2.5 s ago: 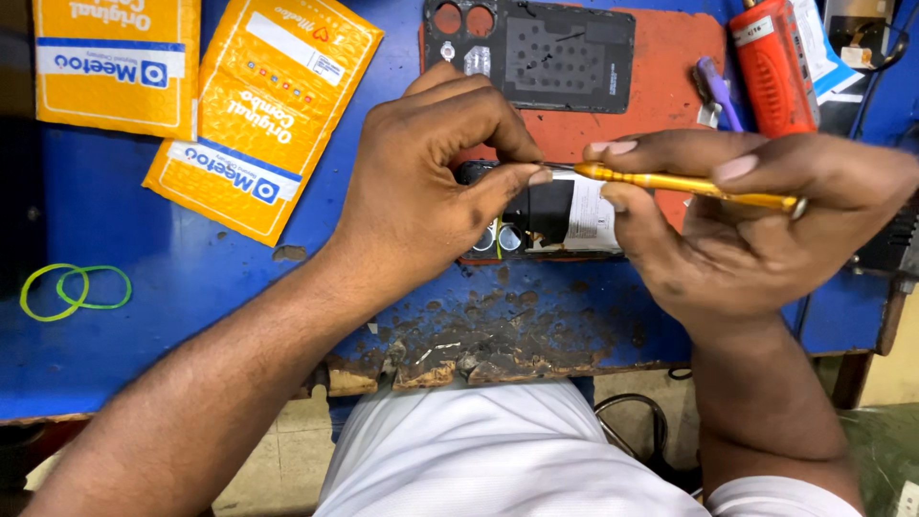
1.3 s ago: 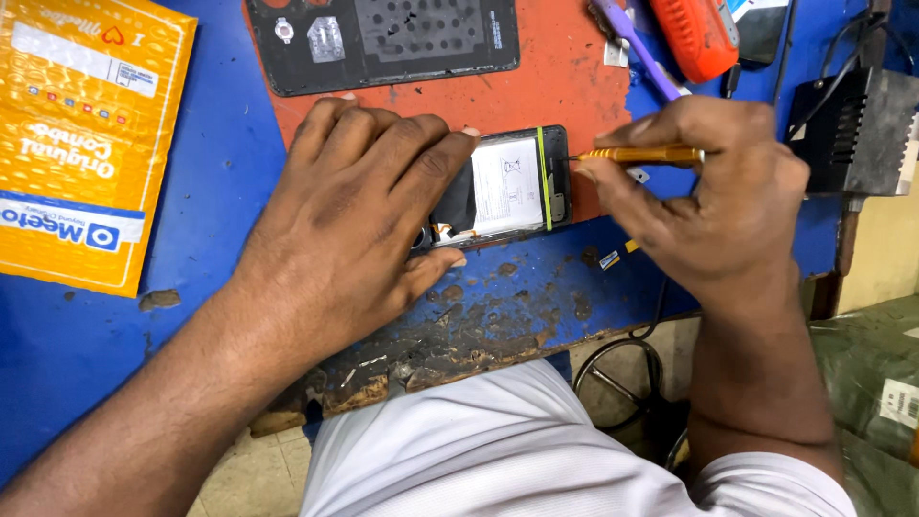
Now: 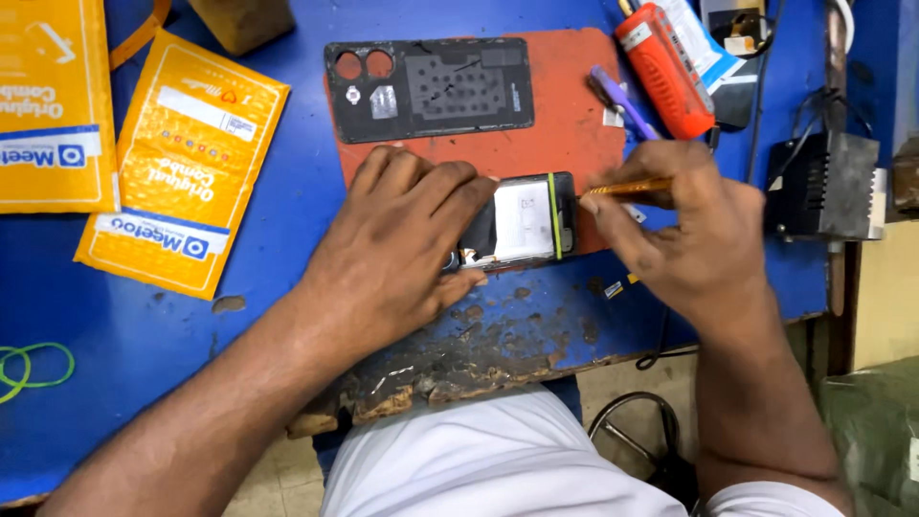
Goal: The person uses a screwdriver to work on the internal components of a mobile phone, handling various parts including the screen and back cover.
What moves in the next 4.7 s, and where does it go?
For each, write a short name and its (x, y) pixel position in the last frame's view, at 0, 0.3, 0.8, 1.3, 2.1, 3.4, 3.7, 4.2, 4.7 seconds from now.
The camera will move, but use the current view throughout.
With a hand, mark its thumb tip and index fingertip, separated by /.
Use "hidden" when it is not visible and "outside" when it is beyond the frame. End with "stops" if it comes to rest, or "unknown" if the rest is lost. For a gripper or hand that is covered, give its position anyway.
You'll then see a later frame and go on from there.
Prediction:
gold precision screwdriver: (627, 188) (613, 201) (626, 102) (527, 52) (579, 180) (638, 178) (631, 174) (628, 167) (629, 166)
left hand: (473, 291)/(483, 183) (471, 294)/(479, 187) (490, 281)/(476, 175) (393, 146)/(396, 132) (467, 215)/(448, 199) (484, 288)/(491, 193) stops
right hand: (595, 195)/(633, 171) (586, 200)/(619, 176) (595, 114)/(664, 70) (504, 65)/(543, 13) (546, 190)/(623, 158) (610, 180)/(671, 152) (591, 172)/(648, 146) (586, 168)/(626, 148) (587, 173)/(633, 143)

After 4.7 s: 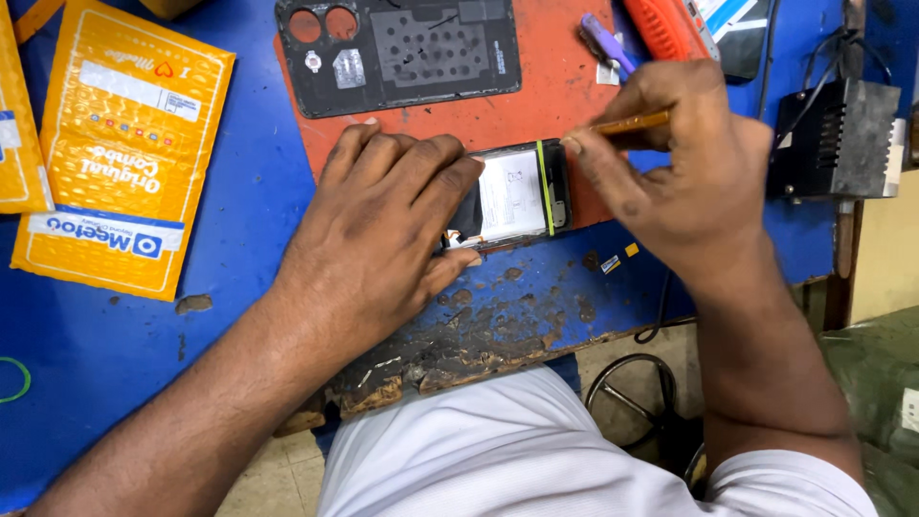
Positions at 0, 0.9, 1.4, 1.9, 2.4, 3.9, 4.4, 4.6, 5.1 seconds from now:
gold precision screwdriver: (626, 125) (632, 92) outside (551, 103) (567, 155) (623, 141) (627, 135) (620, 140) (625, 133)
left hand: (472, 271)/(471, 164) (472, 271)/(472, 168) (380, 155)/(371, 74) (435, 187)/(420, 130) (450, 194)/(426, 179) (469, 269)/(475, 155) stops
right hand: (579, 136)/(631, 98) (581, 99)/(638, 56) (478, 11)/outside (521, 115)/(602, 66) (530, 176)/(613, 117) (600, 141)/(633, 106) (599, 136)/(633, 106) (601, 142)/(635, 113) (591, 133)/(629, 110)

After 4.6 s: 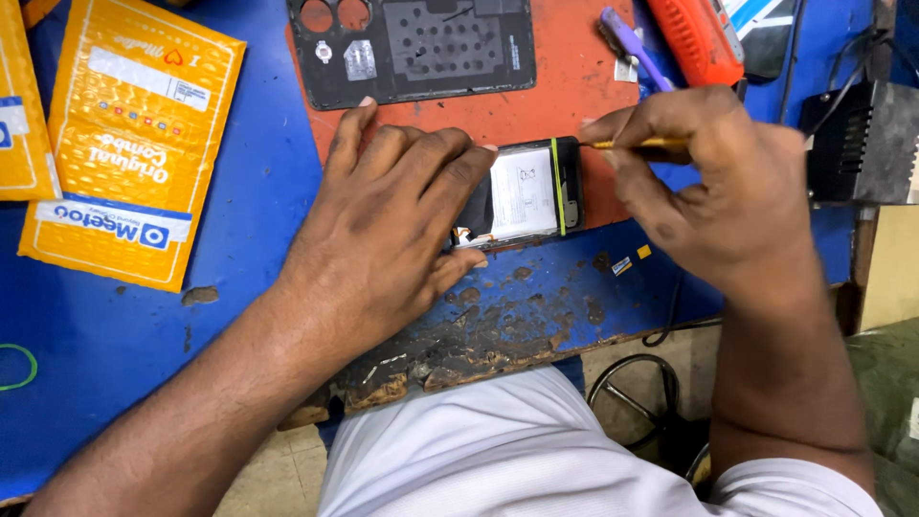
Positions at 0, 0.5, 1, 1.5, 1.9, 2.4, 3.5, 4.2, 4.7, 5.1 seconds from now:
gold precision screwdriver: (635, 144) (640, 138) (659, 91) (558, 48) (608, 87) (601, 163) (716, 198) (706, 196) (709, 195) (640, 206)
opened smartphone with green rubber bands: (484, 194) (485, 196) (481, 199) (470, 209) (470, 209) (470, 209) (484, 189) (468, 189) (470, 192) (513, 191)
left hand: (474, 269)/(481, 152) (476, 269)/(483, 152) (480, 278)/(483, 152) (393, 139)/(387, 104) (439, 170)/(422, 130) (467, 208)/(449, 188) (494, 255)/(533, 185) (519, 239)/(548, 198) (520, 254)/(554, 194) (370, 112)/(381, 96)
right hand: (614, 145)/(652, 117) (605, 136)/(645, 114) (612, 103)/(675, 56) (540, 68)/(583, 13) (568, 96)/(667, 38) (556, 175)/(655, 138) (683, 193)/(770, 171) (669, 198)/(745, 171) (669, 190)/(751, 161) (604, 199)/(678, 176)

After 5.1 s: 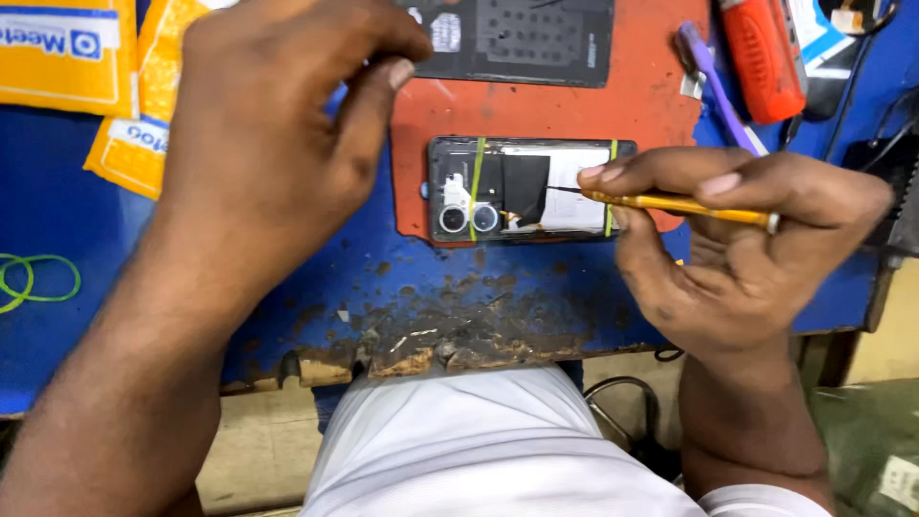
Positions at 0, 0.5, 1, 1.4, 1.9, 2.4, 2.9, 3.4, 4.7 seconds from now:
gold precision screwdriver: (665, 204) (453, 217) (403, 213) (342, 229) (349, 227) outside outside (550, 72) (385, 166)
opened smartphone with green rubber bands: (531, 190) (531, 190) (503, 155) (494, 154) (480, 153) (474, 178) (455, 185) stops
left hand: (382, 77)/(397, 59) (347, 159)/(362, 135) (348, 158)/(363, 118) (361, 161)/(365, 117) (358, 163)/(372, 118) (364, 160)/(369, 115) (367, 112)/(355, 99) (436, 137)/(396, 113) (381, 197)/(360, 99)
right hand: (625, 193)/(714, 174) (480, 206)/(502, 185) (432, 200)/(454, 187) (409, 212)/(428, 188) (420, 230)/(418, 207) outside outside (547, 80)/(676, 11) (430, 157)/(445, 131)

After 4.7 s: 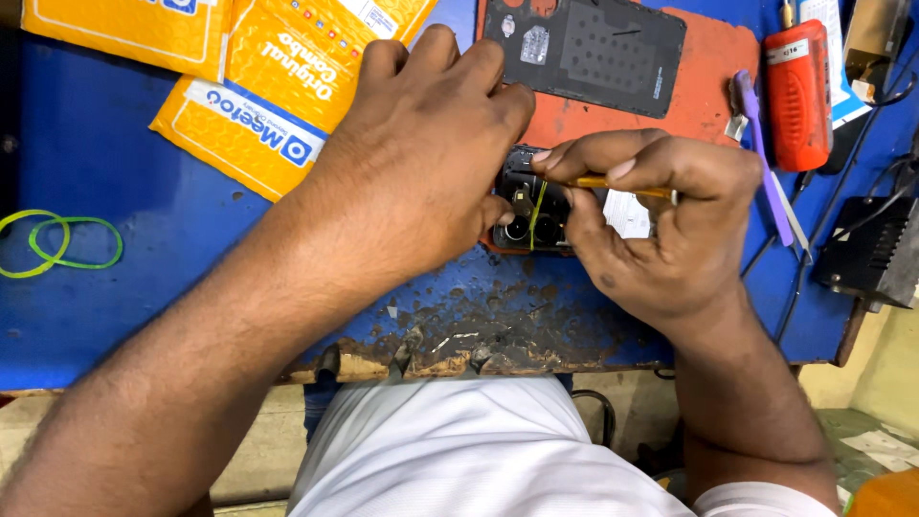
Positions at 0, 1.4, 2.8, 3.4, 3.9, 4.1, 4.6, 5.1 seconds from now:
gold precision screwdriver: (603, 182) (547, 183) hidden (770, 172) stops
opened smartphone with green rubber bands: (572, 204) (581, 214) (632, 168) (657, 132) (650, 146) (643, 147) stops
left hand: (492, 208)/(507, 118) (490, 212)/(501, 131) (606, 197)/(581, 107) (588, 67)/outside (601, 67)/outside (604, 65)/outside (600, 71)/outside (580, 33)/outside
right hand: (569, 182)/(623, 163) (535, 176)/(579, 149) (673, 207)/(708, 164) (648, 210)/(723, 104) (620, 225)/(696, 122) (611, 225)/(680, 126) (608, 223)/(681, 130) (615, 216)/(717, 124)

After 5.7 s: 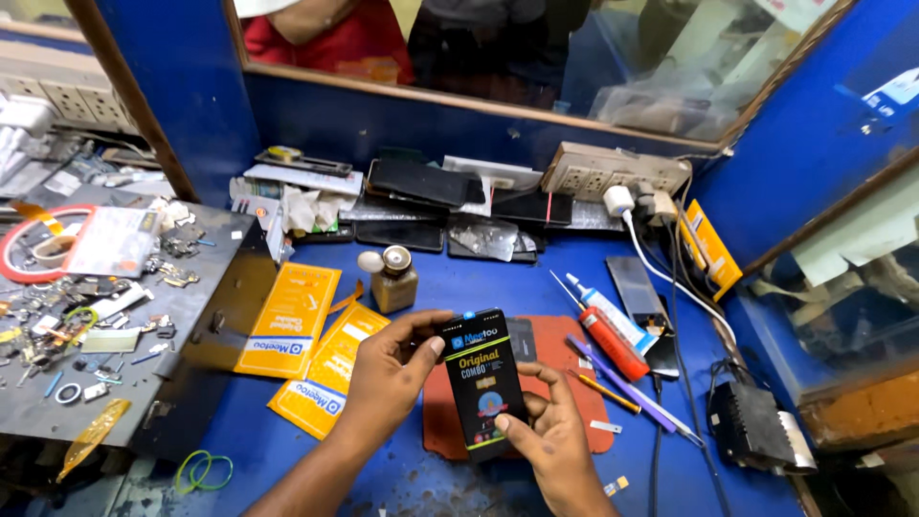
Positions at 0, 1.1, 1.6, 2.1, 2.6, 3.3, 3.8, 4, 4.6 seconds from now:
opened smartphone with green rubber bands: (485, 385) (508, 372) (509, 375) (508, 378) (507, 374) (507, 375) (512, 375) (513, 377) (486, 427)
left hand: (438, 343)/(449, 319) (468, 341)/(487, 347) (472, 345)/(489, 358) (472, 348)/(484, 364) (470, 353)/(481, 366) (472, 357)/(486, 359) (474, 356)/(485, 370) (469, 358)/(482, 365) (411, 315)/(432, 316)
right hand: (499, 419)/(518, 368) (519, 409)/(540, 361) (520, 413)/(542, 366) (519, 414)/(542, 366) (516, 416)/(544, 368) (518, 422)/(546, 373) (519, 420)/(546, 372) (524, 424)/(538, 380) (527, 436)/(508, 423)

